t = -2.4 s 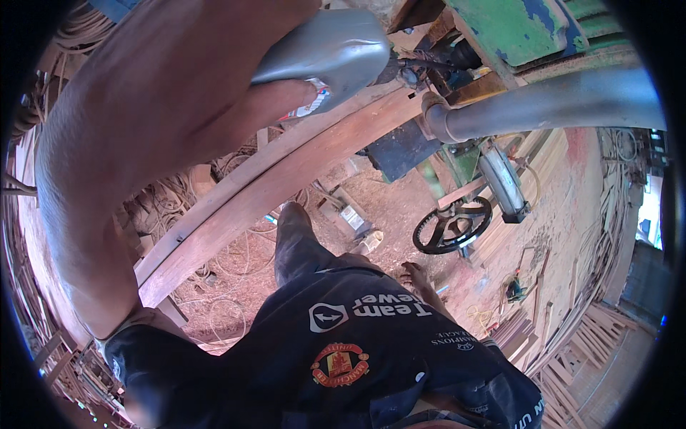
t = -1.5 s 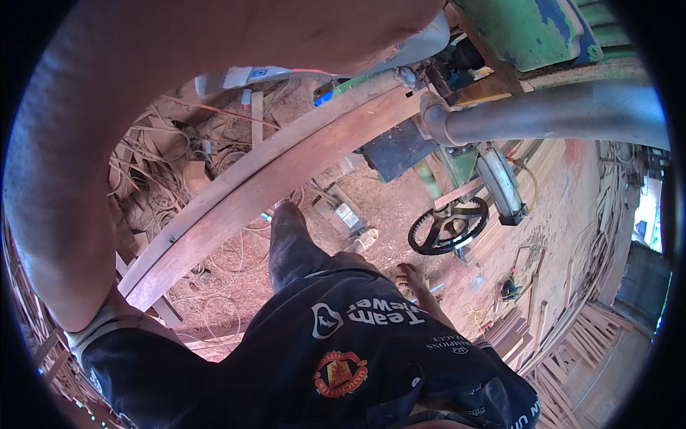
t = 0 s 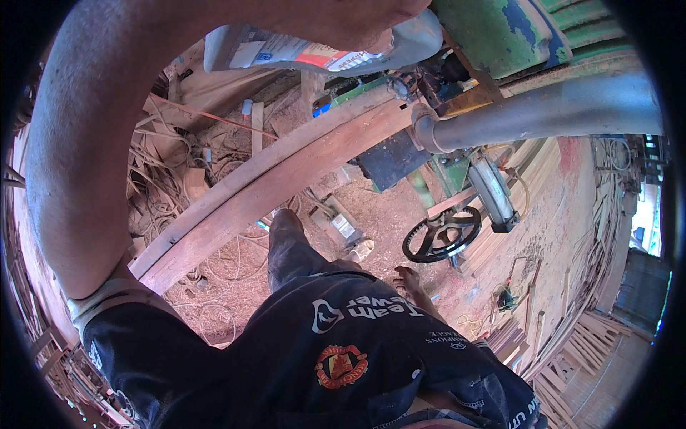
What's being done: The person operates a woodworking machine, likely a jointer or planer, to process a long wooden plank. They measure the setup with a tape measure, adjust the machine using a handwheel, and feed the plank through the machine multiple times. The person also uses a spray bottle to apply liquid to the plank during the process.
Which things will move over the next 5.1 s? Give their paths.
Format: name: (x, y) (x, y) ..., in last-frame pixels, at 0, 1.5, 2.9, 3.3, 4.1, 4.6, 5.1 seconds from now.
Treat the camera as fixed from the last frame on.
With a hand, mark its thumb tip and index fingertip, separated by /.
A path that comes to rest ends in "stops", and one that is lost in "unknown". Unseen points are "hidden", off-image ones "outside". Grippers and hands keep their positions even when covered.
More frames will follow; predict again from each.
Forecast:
grey plastic oil bottle with nozzle: (327, 48) (340, 49) (341, 46) (340, 46) (358, 53) (361, 55) (290, 82)
left hand: outside outside outside outside outside (391, 12)/outside (292, 79)/(300, 28)

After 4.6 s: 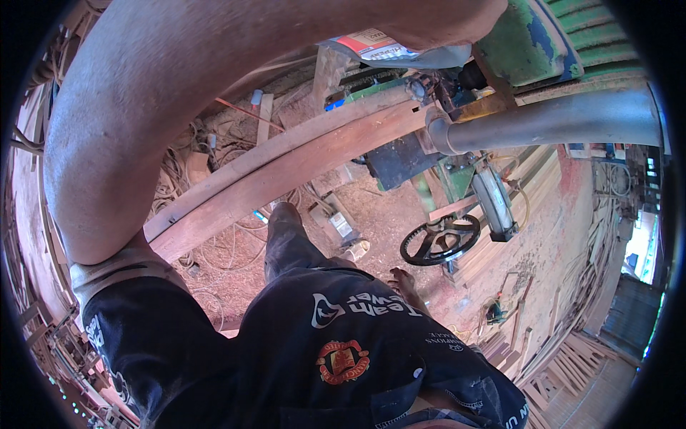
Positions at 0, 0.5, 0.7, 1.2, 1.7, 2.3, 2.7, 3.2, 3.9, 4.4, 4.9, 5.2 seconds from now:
grey plastic oil bottle with nozzle: (394, 49) (317, 67) (277, 80) (252, 87) (281, 75) (334, 57) (348, 59) (350, 66) (352, 74) (342, 76) (212, 73) (192, 75)
left hand: (427, 14)/outside (321, 66)/(334, 18) (271, 88)/(275, 47) (247, 97)/(256, 60) (288, 66)/(296, 41) (309, 56)/(315, 44) (320, 45)/(328, 31) (309, 55)/(320, 40) (335, 50)/(350, 33) (326, 53)/(344, 33) (216, 92)/(217, 64) (189, 94)/(180, 77)
right hand: (395, 269)/(390, 272) (397, 271)/(391, 274) (398, 271)/(393, 274) (389, 269)/(385, 271) (387, 282)/(383, 286) (374, 282)/(370, 287) (377, 276)/(374, 281) (379, 273)/(376, 277) (382, 271)/(379, 277) (382, 274)/(379, 278) (376, 259)/(374, 263) (378, 254)/(375, 258)

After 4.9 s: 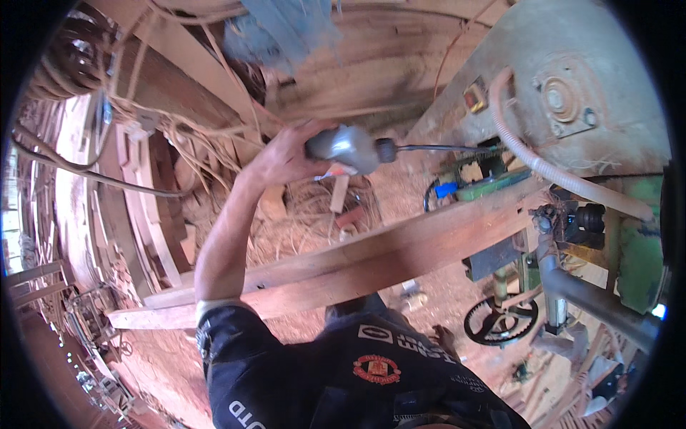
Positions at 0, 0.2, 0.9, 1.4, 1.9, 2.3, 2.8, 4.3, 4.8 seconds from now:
grey plastic oil bottle with nozzle: (343, 152) (303, 133) (313, 70) (318, 73) (318, 73) (318, 73) (318, 73) hidden hidden
left hand: (334, 164)/(336, 125) (290, 145)/(278, 120) (314, 87)/(294, 77) (302, 81)/(292, 83) (412, 285)/(408, 271) (478, 315)/(477, 301) (506, 220)/(498, 197) (517, 227)/(519, 203) (499, 230)/(507, 205)
right hand: (438, 324)/(434, 326) (440, 318)/(435, 321) (406, 366)/(404, 368) (444, 357)/(441, 358) (524, 336)/(524, 334) (521, 325)/(536, 314) (516, 333)/(532, 318) (511, 340)/(511, 337) (511, 338)/(508, 336)

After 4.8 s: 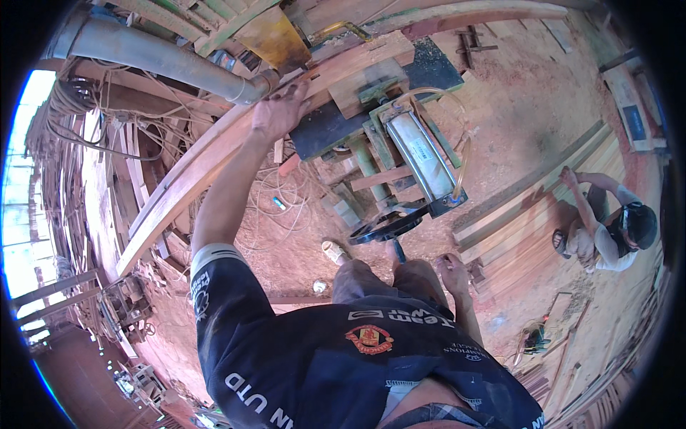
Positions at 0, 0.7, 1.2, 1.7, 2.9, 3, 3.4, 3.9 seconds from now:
left hand: (306, 105)/(307, 82) (306, 94)/(307, 78) (316, 95)/(316, 85) (365, 230)/(357, 215) (399, 234)/(386, 223) stops
right hand: (439, 260)/(441, 260) (433, 261)/(437, 260) (436, 255)/(439, 255) (434, 222)/(449, 195) (407, 229)/(413, 216) (408, 229)/(411, 215) (404, 229)/(406, 215) (398, 232)/(404, 216)

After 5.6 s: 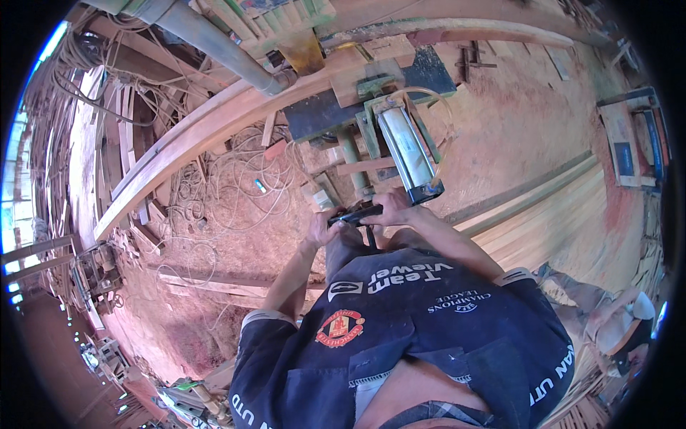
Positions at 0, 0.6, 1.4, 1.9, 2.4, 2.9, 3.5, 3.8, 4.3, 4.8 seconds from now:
right hand: (363, 225)/(375, 211) (362, 224)/(377, 208) (368, 224)/(380, 208) (368, 224)/(378, 199) (377, 221)/(384, 205) (373, 224)/(382, 204) (374, 223)/(384, 198) (372, 225)/(381, 202) (358, 223)/(368, 208) (365, 222)/(379, 207)

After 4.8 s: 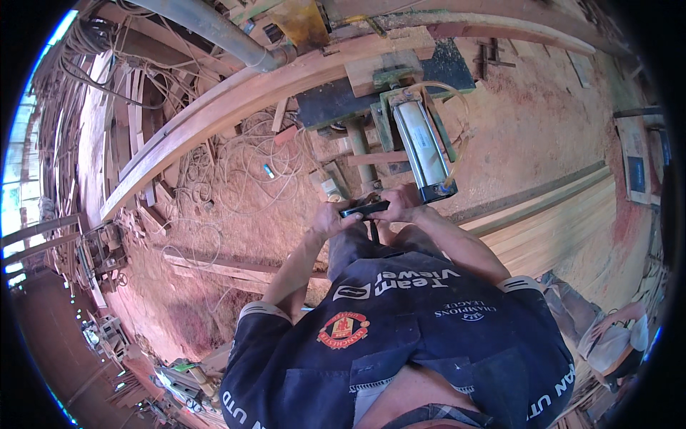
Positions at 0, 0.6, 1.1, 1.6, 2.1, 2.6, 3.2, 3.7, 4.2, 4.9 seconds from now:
right hand: (369, 219)/(384, 205) (380, 215)/(394, 203) (380, 214)/(395, 203) (379, 217)/(396, 204) (379, 217)/(397, 204) (366, 217)/(378, 205) (368, 216)/(383, 204) (379, 214)/(395, 204) stops

